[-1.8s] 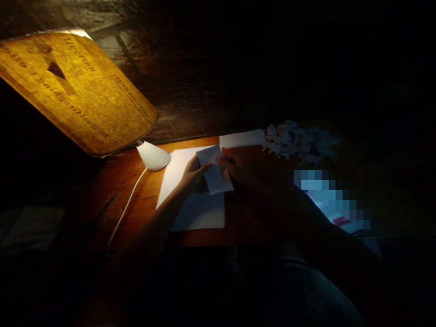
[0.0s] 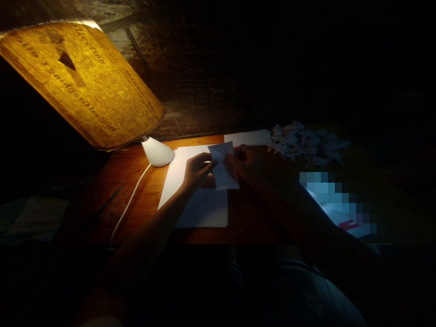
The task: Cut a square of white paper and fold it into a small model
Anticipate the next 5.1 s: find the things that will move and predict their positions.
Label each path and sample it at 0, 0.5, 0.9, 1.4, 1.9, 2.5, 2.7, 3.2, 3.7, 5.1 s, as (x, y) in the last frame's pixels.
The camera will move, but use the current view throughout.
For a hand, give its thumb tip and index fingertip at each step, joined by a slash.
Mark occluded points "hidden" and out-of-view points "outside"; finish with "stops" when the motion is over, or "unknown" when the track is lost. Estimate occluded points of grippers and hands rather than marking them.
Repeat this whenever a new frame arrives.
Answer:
small folded white paper: (223, 166) (223, 167) (221, 167) (223, 167) (217, 177) (222, 169) (223, 169) (222, 171) (222, 169) (226, 180)
right hand: (227, 156)/(234, 159) (225, 158)/(233, 161) (220, 157)/(229, 161) (221, 158)/(227, 159) (216, 167)/(225, 171) (225, 161)/(234, 165) (226, 159)/(236, 164) (220, 161)/(229, 163) (224, 158)/(227, 164) (218, 164)/(230, 162)

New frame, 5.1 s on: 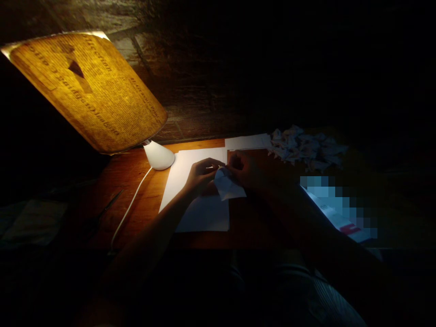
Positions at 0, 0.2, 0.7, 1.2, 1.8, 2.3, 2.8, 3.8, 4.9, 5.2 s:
small folded white paper: (228, 183) (227, 183) (227, 183) (229, 182) (225, 175) (225, 175) (224, 178) (221, 177) (224, 170) (222, 168)
left hand: (226, 172)/(221, 168) (225, 170)/(219, 168) (224, 169)/(223, 168) (225, 170)/(222, 167) (225, 169)/(216, 170) (224, 171)/(217, 170) (223, 170)/(212, 175) (224, 167)/(211, 174) (219, 163)/(211, 172) (215, 160)/(211, 166)
right hand: (220, 168)/(231, 166) (222, 164)/(228, 167) (221, 170)/(227, 166) (221, 171)/(227, 166) (220, 170)/(223, 166) (217, 172)/(219, 172) (214, 173)/(220, 177) (218, 163)/(228, 172) (225, 154)/(232, 163) (222, 162)/(227, 165)

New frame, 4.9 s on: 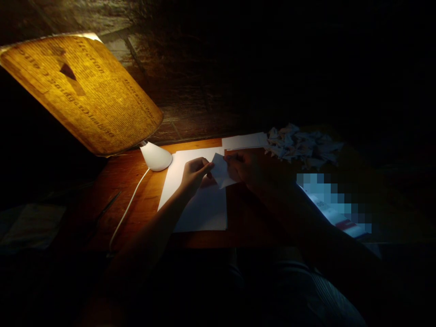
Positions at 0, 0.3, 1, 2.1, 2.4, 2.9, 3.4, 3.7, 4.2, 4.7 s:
small folded white paper: (221, 170) (219, 167) (218, 161) (218, 159) (218, 158) (219, 158) (220, 173) stops
left hand: (216, 163)/(208, 172) (211, 160)/(208, 166) (213, 164)/(210, 166) (217, 167)/(208, 157) (214, 165)/(208, 157) (214, 164)/(210, 163) stops
right hand: (221, 154)/(229, 163) (219, 161)/(224, 164) (224, 158)/(232, 150) (222, 165)/(223, 162) (221, 166)/(222, 164) (222, 163)/(224, 163) (221, 162)/(221, 164) (220, 165)/(220, 157) (223, 160)/(221, 158) (223, 160)/(222, 159)

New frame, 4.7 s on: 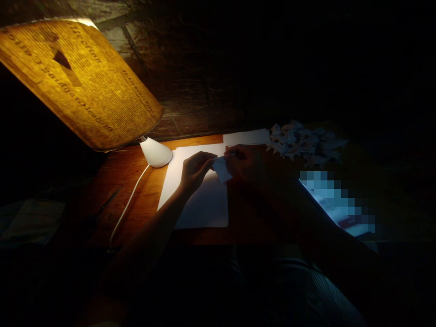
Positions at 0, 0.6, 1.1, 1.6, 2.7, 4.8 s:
right hand: (225, 156)/(224, 155) (221, 163)/(219, 160) (214, 168)/(215, 160) (214, 167)/(216, 166) (218, 163)/(219, 166) (219, 167)/(221, 167)

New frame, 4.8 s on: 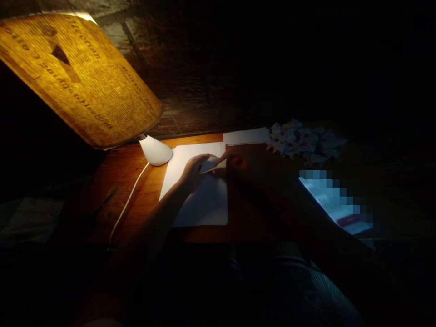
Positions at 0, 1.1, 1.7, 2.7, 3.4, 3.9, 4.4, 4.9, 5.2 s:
small folded white paper: (215, 163) (227, 157) (218, 159) (217, 163) (219, 166) (219, 166) (217, 167) (218, 164) (218, 163)
left hand: (213, 156)/(214, 160) (225, 168)/(217, 158) (216, 163)/(212, 165) (216, 168)/(213, 170) (214, 171)/(214, 174) (213, 171)/(213, 174) (214, 177)/(215, 173) (213, 168)/(209, 168) (216, 167)/(209, 170)
right hand: (219, 165)/(221, 165) (220, 169)/(223, 168) (222, 162)/(227, 160) (224, 168)/(222, 168) (229, 170)/(223, 172) (229, 170)/(223, 172) (225, 170)/(224, 172) (225, 166)/(227, 168) (225, 166)/(226, 169)

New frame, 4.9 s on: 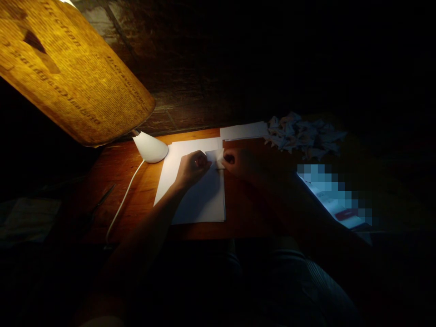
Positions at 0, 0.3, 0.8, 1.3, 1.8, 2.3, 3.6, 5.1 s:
small folded white paper: (215, 160) (214, 159) (213, 161) (214, 160) (213, 162) (214, 164) (214, 166) (212, 169)
left hand: (210, 164)/(205, 165) (213, 164)/(206, 167) (211, 166)/(205, 170) (208, 168)/(208, 169) (209, 168)/(210, 172) (207, 169)/(204, 173) (208, 169)/(210, 168) (211, 172)/(211, 171)
right hand: (222, 162)/(224, 164) (222, 162)/(223, 165) (221, 164)/(220, 163) (220, 165)/(218, 164) (223, 167)/(219, 168) (218, 165)/(224, 170) (219, 166)/(215, 167) (222, 169)/(216, 173)

